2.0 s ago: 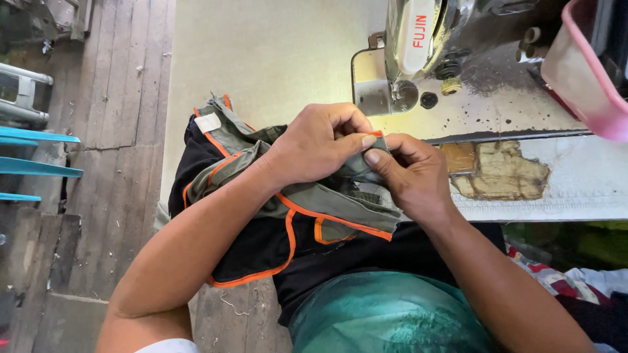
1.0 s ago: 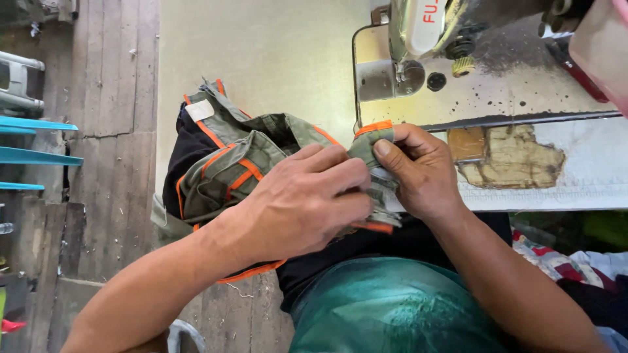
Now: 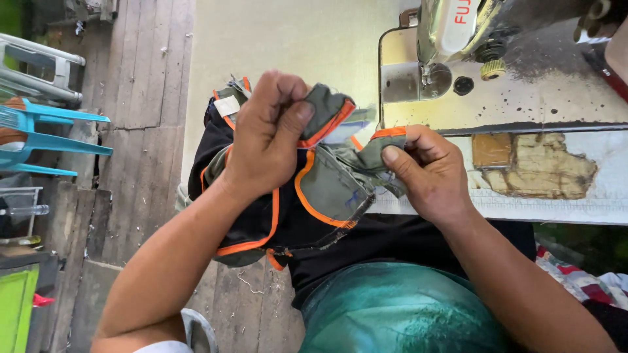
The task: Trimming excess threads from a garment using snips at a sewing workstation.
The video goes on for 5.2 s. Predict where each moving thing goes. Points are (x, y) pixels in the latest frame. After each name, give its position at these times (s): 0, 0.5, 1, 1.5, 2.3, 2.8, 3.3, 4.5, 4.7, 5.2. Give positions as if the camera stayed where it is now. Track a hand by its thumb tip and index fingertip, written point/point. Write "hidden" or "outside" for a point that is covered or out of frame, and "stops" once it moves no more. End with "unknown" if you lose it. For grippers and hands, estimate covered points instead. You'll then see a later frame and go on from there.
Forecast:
olive and black shorts with orange trim: (294, 186) (292, 155) (287, 168) (287, 178) (287, 178) (278, 198) (279, 200) (295, 169) (300, 168) (293, 173)
left hand: (305, 103)/(300, 107) (320, 210)/(327, 195) (319, 218)/(340, 210) (304, 244)/(315, 244) (282, 232)/(299, 229) (291, 180)/(281, 164) (318, 156)/(329, 154) (286, 89)/(255, 94) (350, 108)/(344, 90) (373, 153)/(362, 144)
right hand: (388, 149)/(382, 139) (395, 155)/(394, 148) (405, 162)/(403, 157) (403, 162)/(404, 152) (417, 152)/(406, 147) (388, 211)/(388, 219) (390, 237)/(377, 236) (399, 166)/(398, 172) (397, 170)/(403, 163) (389, 174)/(408, 141)

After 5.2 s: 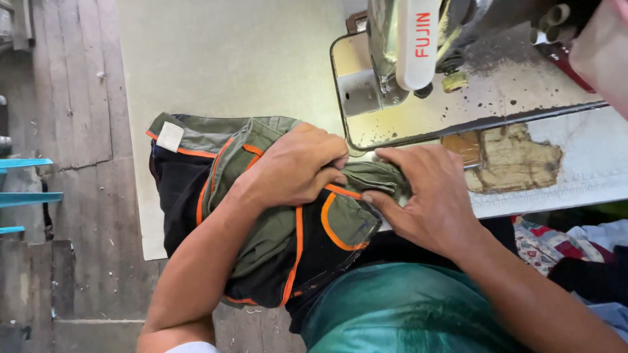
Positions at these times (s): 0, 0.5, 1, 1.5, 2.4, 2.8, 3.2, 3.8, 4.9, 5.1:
olive and black shorts with orange trim: (265, 211) (185, 281) (272, 240) (286, 227) (285, 223) (286, 222) (284, 221) (286, 221) (288, 224) (283, 228)
right hand: (367, 195)/(379, 156) (330, 196)/(327, 172) (408, 195)/(411, 177) (430, 206)/(435, 180) (426, 218)/(418, 182) (413, 211)/(428, 187) (413, 196)/(419, 195) (422, 184)/(426, 183) (413, 212)/(425, 197) (412, 217)/(426, 203)

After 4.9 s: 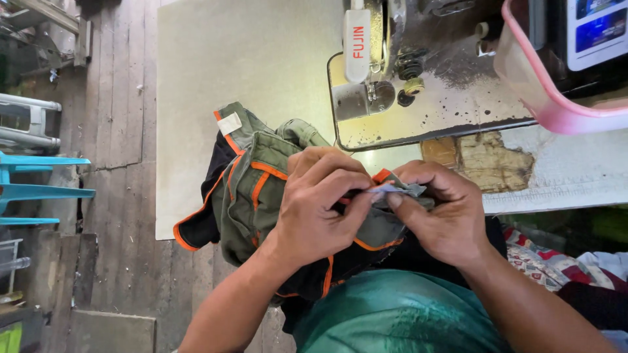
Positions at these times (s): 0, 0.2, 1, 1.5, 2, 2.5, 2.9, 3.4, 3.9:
left hand: (375, 185)/(371, 188) (367, 191)/(364, 191) (364, 193)/(362, 195) (368, 198)/(361, 196) (367, 215)/(369, 223) (384, 222)/(381, 211) (358, 207)/(370, 203) (362, 197)/(360, 196) (362, 191)/(355, 191)
right hand: (389, 199)/(400, 185) (386, 202)/(399, 188) (379, 206)/(385, 200) (381, 208)/(386, 198) (382, 204)/(388, 197) (391, 198)/(395, 194) (389, 204)/(395, 194) (387, 205)/(386, 194) (388, 208)/(395, 185)

